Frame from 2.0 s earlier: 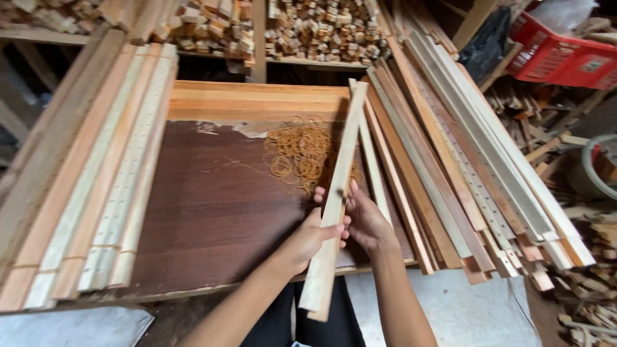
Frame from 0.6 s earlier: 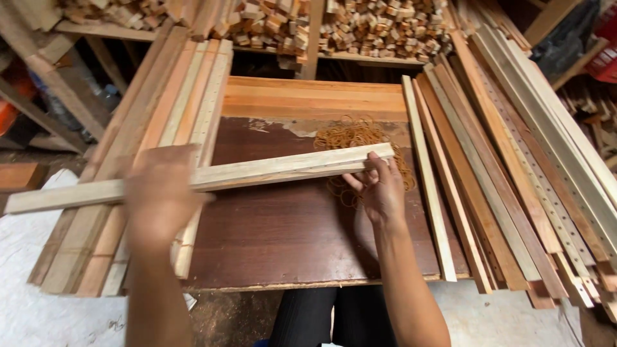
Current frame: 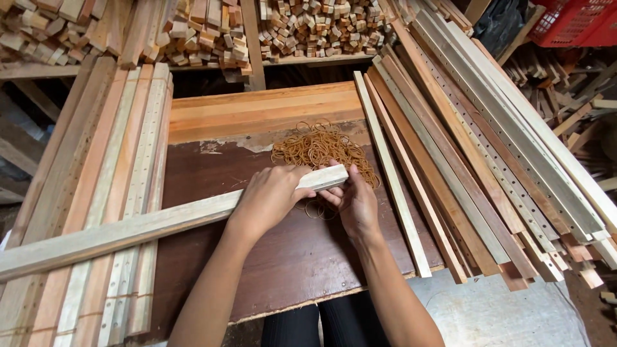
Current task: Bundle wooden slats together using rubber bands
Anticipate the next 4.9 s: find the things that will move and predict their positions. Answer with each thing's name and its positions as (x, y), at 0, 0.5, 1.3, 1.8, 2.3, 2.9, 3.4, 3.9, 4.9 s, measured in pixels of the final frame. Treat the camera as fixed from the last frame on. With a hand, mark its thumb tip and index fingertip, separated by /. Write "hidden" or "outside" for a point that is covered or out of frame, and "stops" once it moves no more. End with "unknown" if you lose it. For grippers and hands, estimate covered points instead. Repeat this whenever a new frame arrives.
bundle of pale wooden slats: (169, 222) (172, 222) (170, 222) (166, 223) (171, 224) (164, 225) (163, 225) (153, 224) (156, 234)
tan rubber band: hidden hidden hidden hidden hidden (358, 185) (322, 181) (320, 211) (335, 205)
left hand: (310, 195)/(311, 179) (322, 194)/(300, 177) (322, 205)/(299, 183) (294, 183)/(293, 180) (297, 183)/(296, 182) (295, 184)/(294, 184) (297, 181)/(300, 173) (285, 173)/(307, 163) (305, 199)/(318, 187)
right hand: (355, 168)/(333, 163) (345, 171)/(331, 163) (344, 171)/(331, 163) (346, 170)/(332, 161) (316, 204)/(321, 196) (361, 183)/(362, 163) (317, 192)/(324, 154) (316, 259)/(322, 257) (334, 197)/(330, 198)

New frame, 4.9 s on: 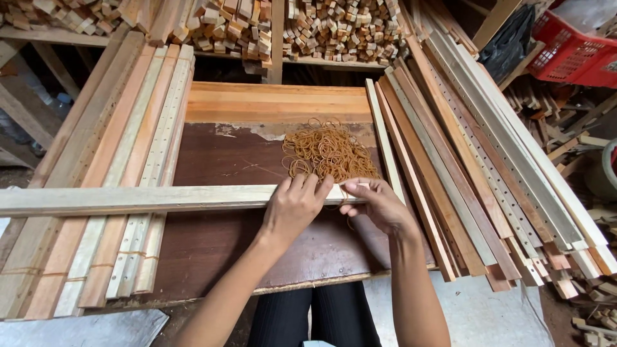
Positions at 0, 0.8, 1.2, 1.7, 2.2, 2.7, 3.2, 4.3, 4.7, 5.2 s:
bundle of pale wooden slats: (175, 199) (252, 101) (281, 98) (283, 109) (289, 114) (296, 117) (319, 126) (216, 167) (189, 174) (179, 179)
tan rubber band: (344, 194) (350, 206) (346, 210) (328, 228) (328, 232) (327, 235) (318, 242) (53, 180) (13, 196) hidden
left hand: (318, 185)/(330, 175) (326, 162)/(283, 138) (316, 158)/(322, 143) (317, 174)/(315, 160) (321, 177)/(318, 161) (323, 183)/(322, 168) (331, 196)/(328, 179) (140, 171)/(159, 168) (150, 187)/(158, 169) (330, 177)/(317, 160)
right hand: (345, 185)/(339, 188) (354, 209)/(347, 192) (350, 214)/(340, 200) (324, 225)/(316, 218) (312, 234)/(310, 228) (313, 238)/(307, 241) (336, 196)/(326, 182) (387, 149)/(385, 155) (349, 146)/(349, 151) (353, 145)/(343, 158)

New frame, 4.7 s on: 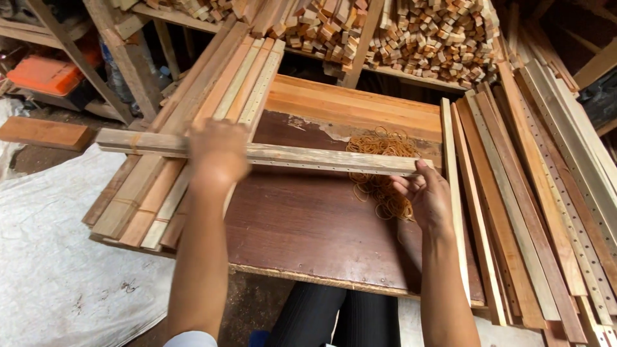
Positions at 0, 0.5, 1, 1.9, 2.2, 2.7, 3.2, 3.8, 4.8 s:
bundle of pale wooden slats: (265, 155) (253, 159) (257, 159) (259, 159) (261, 158) (258, 158) (254, 157) (255, 161) (253, 163)
tan rubber band: hidden hidden hidden hidden hidden (403, 172) (401, 209) (405, 177) (400, 184)
left hand: (233, 160)/(241, 145) (391, 188)/(382, 168) (375, 173)/(376, 165) (366, 170)/(371, 165) (365, 169)/(370, 165) (371, 171)/(376, 166) (369, 163)/(373, 156) (378, 172)/(382, 169) (380, 182)/(385, 180)
right hand: (419, 161)/(416, 167) (423, 161)/(408, 173) (421, 164)/(411, 170) (412, 177)/(411, 169) (432, 169)/(424, 158) (407, 166)/(418, 139) (429, 246)/(407, 265) (436, 169)/(418, 172) (404, 173)/(400, 179)

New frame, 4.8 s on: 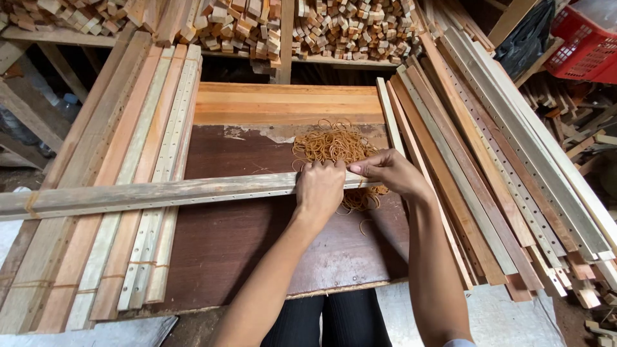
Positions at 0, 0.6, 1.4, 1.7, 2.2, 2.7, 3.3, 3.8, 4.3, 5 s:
bundle of pale wooden slats: (188, 192) (197, 197) (213, 159) (173, 188) (122, 166) (95, 173) (104, 179) (122, 136) stops
pale cream wooden slat: (396, 143) (396, 143) (396, 143) (396, 143) (396, 143) (396, 143) (396, 143) (396, 143) (397, 180) (392, 182)
pinkish-orange wooden slat: (410, 149) (410, 149) (410, 149) (410, 149) (410, 149) (410, 149) (410, 149) (410, 149) (410, 149) (418, 185)
tan rubber band: (348, 179) hidden hidden (193, 288) (97, 268) (80, 274) (60, 280) hidden hidden hidden
left hand: (330, 179)/(336, 175) (340, 200)/(343, 193) (276, 244)/(230, 201) (195, 271)/(161, 214) (106, 238)/(97, 217) (83, 248)/(65, 222) (76, 250)/(63, 221) (327, 231)/(321, 201) (409, 230)/(391, 209) (408, 235)/(393, 216)
right hand: (350, 168)/(348, 173) (358, 196)/(367, 212) (272, 262)/(265, 254) (181, 294)/(188, 239) (94, 265)/(134, 212) (24, 303)/(82, 241) (47, 282)/(99, 228) (321, 233)/(317, 213) (412, 246)/(415, 224) (433, 221)/(429, 209)

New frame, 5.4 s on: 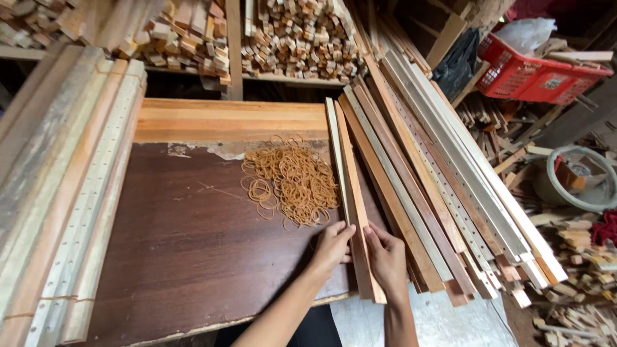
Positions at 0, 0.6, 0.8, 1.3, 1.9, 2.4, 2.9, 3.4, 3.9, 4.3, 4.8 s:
pale cream wooden slat: (342, 183) (344, 190) (343, 189) (343, 190) (335, 169) (341, 186) (196, 191) (172, 195) (144, 191) (145, 195) (153, 196)
pinkish-orange wooden slat: (357, 193) (363, 190) (356, 189) (356, 190) (347, 190) (342, 201) (197, 182) (166, 187) (143, 184) (144, 189) (152, 189)
left hand: (363, 225)/(351, 225) (357, 220)/(349, 222) (357, 218)/(346, 221) (356, 219)/(346, 220) (361, 229)/(351, 219) (319, 266)/(314, 245) (117, 220)/(122, 205) (173, 209)/(167, 172) (271, 171)/(263, 165) (273, 181)/(264, 173) (292, 179)/(270, 166)
right hand: (365, 228)/(363, 219) (373, 219)/(370, 213) (366, 221)/(362, 215) (368, 218)/(367, 212) (355, 217)/(356, 205) (341, 171)/(337, 164) (358, 157)/(360, 153) (296, 166)/(307, 164) (332, 142)/(311, 146) (321, 152)/(311, 154) (318, 155)/(308, 156)

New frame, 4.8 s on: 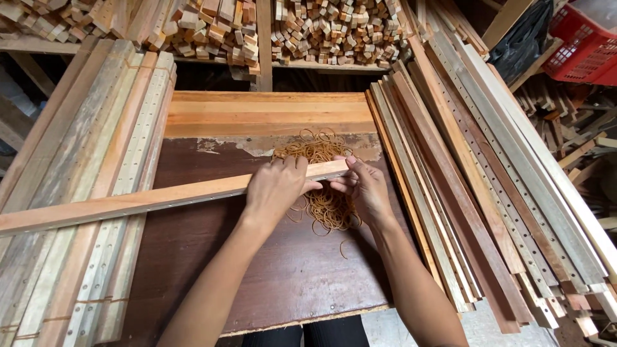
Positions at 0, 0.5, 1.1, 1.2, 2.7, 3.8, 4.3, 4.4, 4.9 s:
pale cream wooden slat: (174, 203) (177, 206) (174, 209) (174, 209) hidden (372, 98) (232, 176) (201, 181) (145, 201)
pinkish-orange wooden slat: (174, 195) (177, 197) (174, 200) (174, 200) (154, 138) (367, 96) (234, 185) (203, 189) (146, 210)
tan rubber band: hidden hidden (355, 179) (343, 180) (343, 218) hidden (62, 199) (22, 208) outside
left hand: (318, 186)/(295, 171) (321, 196)/(296, 181) (295, 179)/(297, 184) (296, 177)/(297, 184) (322, 196)/(312, 201) (333, 189)/(319, 181) (174, 202)/(168, 191) (142, 212)/(139, 200) (263, 198)/(260, 160)
right hand: (348, 159)/(337, 159) (343, 180)/(340, 175) (356, 174)/(362, 142) (347, 181)/(348, 144) (345, 224)/(335, 205) (355, 180)/(323, 175) (427, 148)/(413, 143) (402, 153)/(394, 148) (351, 155)/(343, 158)

